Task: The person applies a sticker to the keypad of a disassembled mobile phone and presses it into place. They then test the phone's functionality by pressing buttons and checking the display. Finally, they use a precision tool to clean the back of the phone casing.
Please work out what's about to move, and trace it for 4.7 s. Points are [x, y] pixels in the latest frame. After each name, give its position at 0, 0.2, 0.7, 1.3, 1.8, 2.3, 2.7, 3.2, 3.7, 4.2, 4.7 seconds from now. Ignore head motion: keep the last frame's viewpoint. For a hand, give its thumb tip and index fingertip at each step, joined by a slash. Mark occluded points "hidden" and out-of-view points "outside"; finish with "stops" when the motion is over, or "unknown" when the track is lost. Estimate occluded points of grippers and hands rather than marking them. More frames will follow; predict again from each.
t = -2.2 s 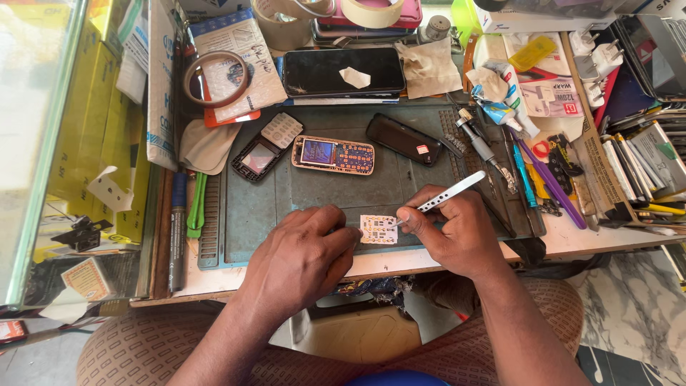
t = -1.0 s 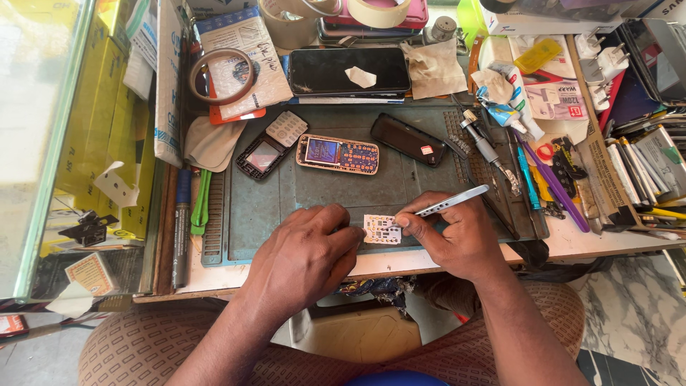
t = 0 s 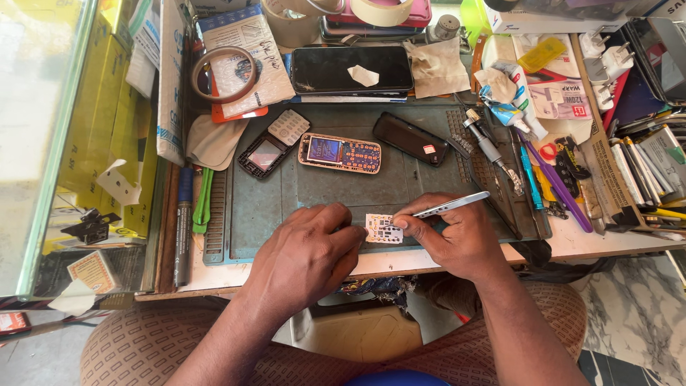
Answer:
white keypad dome sticker: [384, 228] [383, 229] [384, 229] [384, 229] [384, 229] [384, 229] [383, 228] [385, 229] [383, 230] [372, 247] [377, 234]
metal tweezers: [443, 208] [441, 209] [438, 210] [441, 208] [439, 209] [438, 210] [441, 214] [441, 215] [444, 178] [442, 205] [420, 183]
right hand: [398, 226]/[398, 219] [398, 227]/[396, 219] [395, 227]/[394, 218] [398, 222]/[395, 215] [395, 225]/[394, 216] [395, 224]/[395, 215] [397, 229]/[397, 223] [399, 231]/[398, 225] [427, 208]/[464, 230] [445, 228]/[468, 215] [442, 218]/[453, 205]

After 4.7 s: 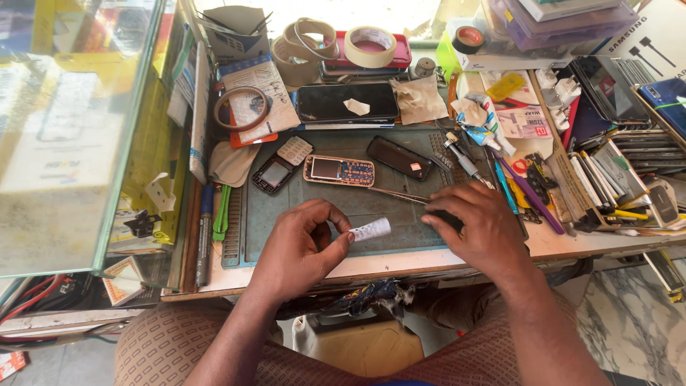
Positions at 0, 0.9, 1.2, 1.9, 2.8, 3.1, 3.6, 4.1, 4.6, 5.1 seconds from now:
white keypad dome sticker: [370, 229] [371, 240] [371, 245] [416, 232] [373, 237] [361, 236] [354, 238] [354, 240] [353, 238] [350, 235]
metal tweezers: [407, 197] [370, 220] stops
phone body with exposed circuit board and screen: [339, 172] [339, 172] [339, 172] [343, 174] [338, 237] [336, 237] stops
left hand: [348, 239]/[344, 236] [353, 245]/[348, 243] [351, 246]/[347, 247] [336, 194]/[342, 147] [324, 262]/[329, 219] [323, 261]/[327, 211] [318, 256]/[325, 208] [323, 257]/[327, 212] [325, 257]/[328, 214] [325, 254]/[334, 226]
right hand: [426, 220]/[433, 208] [404, 228]/[402, 222] [391, 239]/[393, 234] [437, 236]/[437, 233] [396, 230]/[394, 234] [379, 226]/[379, 231] [368, 226]/[370, 233] stops

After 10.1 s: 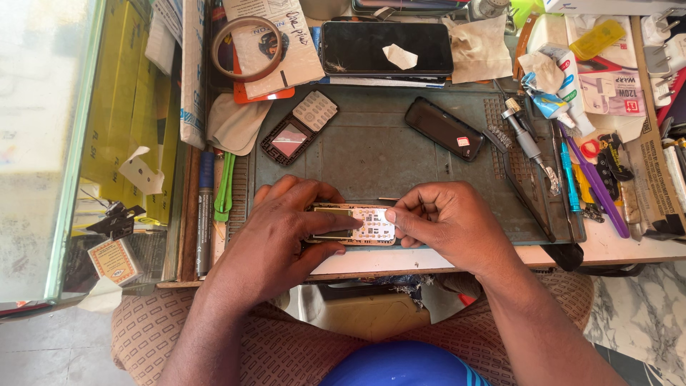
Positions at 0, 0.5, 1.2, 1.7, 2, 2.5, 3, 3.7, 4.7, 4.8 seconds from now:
phone body with exposed circuit board and screen: [349, 224] [351, 219] [352, 209] [350, 211] stops
left hand: [341, 251]/[357, 224] [340, 245]/[356, 219] [338, 241]/[355, 211] [340, 234]/[351, 206] [341, 238]/[353, 210] stops

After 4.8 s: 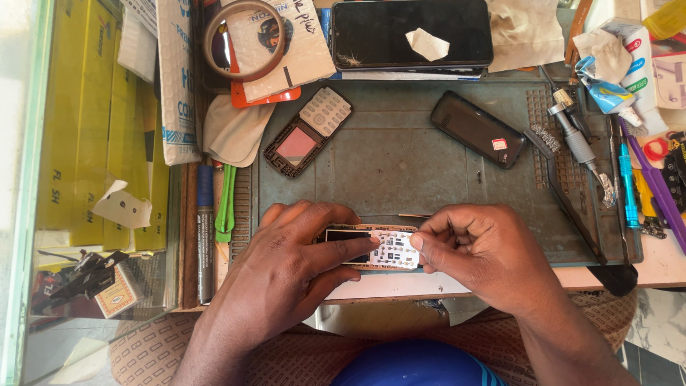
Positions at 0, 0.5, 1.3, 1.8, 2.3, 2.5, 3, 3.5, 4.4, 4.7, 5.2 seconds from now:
left hand: [355, 276]/[371, 243] [356, 275]/[370, 242] [355, 282]/[372, 251] [355, 290]/[375, 257] [358, 287]/[375, 255] stops

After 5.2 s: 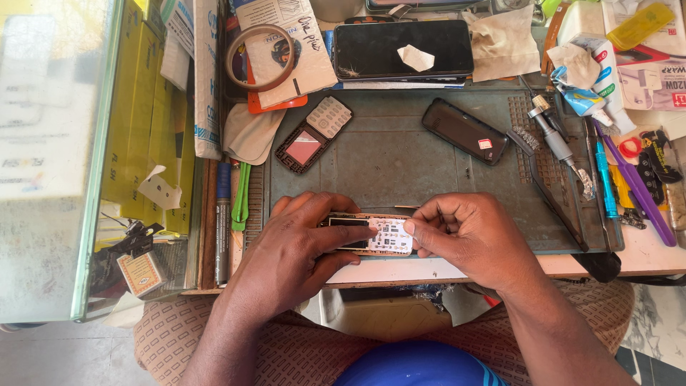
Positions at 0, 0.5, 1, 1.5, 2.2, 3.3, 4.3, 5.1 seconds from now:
left hand: [357, 259]/[371, 232] [354, 265]/[369, 235] [352, 273]/[364, 240] [352, 269]/[365, 239] [361, 259]/[373, 232] stops

